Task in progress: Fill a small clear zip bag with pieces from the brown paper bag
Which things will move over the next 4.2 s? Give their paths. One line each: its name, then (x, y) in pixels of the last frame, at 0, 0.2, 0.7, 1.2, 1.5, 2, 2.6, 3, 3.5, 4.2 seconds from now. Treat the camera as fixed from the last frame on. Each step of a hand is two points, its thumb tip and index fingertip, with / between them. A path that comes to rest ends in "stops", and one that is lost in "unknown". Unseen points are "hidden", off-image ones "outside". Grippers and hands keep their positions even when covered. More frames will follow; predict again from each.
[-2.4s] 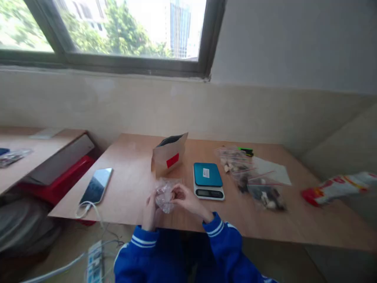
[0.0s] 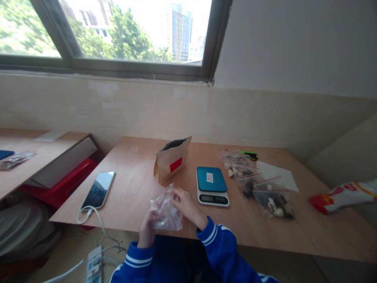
clear zip bag, nearly empty: (167, 211) (166, 211) (151, 201) (168, 199) (166, 203) (170, 210) (177, 210) (170, 213) (139, 197) (139, 197)
left hand: (157, 213)/(158, 213) (157, 213)/(157, 214) (139, 207)/(143, 200) (169, 216)/(166, 193) (149, 206)/(161, 195) (156, 199)/(164, 198) (162, 200)/(164, 217) (152, 200)/(156, 211) (136, 182)/(124, 173) (163, 207)/(162, 198)
right hand: (171, 199)/(165, 195) (172, 195)/(169, 197) (180, 140)/(176, 139) (172, 214)/(180, 197) (182, 207)/(184, 209) (186, 211)/(182, 213) (198, 206)/(190, 207) (171, 229)/(164, 232) (242, 203)/(238, 200) unknown

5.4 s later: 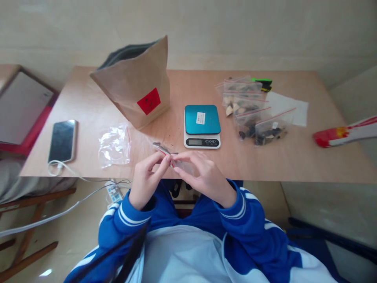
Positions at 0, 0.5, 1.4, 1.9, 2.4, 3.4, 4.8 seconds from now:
clear zip bag of mixed herb pieces: (174, 160) (178, 134) (177, 144) (187, 142) (145, 165) (166, 130) (165, 140)
left hand: (171, 159)/(172, 165) (172, 147)/(174, 153) (174, 151)/(171, 165) (153, 148)/(165, 150) unknown
right hand: (176, 169)/(173, 161) (175, 152)/(176, 150) (180, 155)/(175, 161) (211, 120)/(200, 128) (177, 155)/(173, 143) (168, 59)/(165, 55) (166, 142)/(164, 131)

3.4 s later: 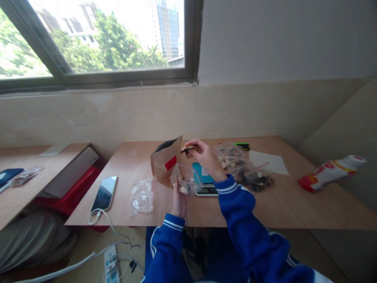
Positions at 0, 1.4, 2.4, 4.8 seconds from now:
left hand: (179, 180)/(184, 176) (176, 179)/(181, 173) (174, 184)/(183, 178) (172, 174)/(171, 171)
right hand: (187, 149)/(185, 147) (182, 190)/(180, 181) (192, 175)/(190, 167) (154, 182)/(151, 182)

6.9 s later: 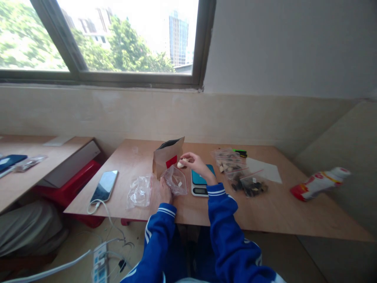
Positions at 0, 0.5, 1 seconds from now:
right hand: (180, 160)/(181, 158) (166, 142)/(167, 144) (180, 183)/(173, 183)

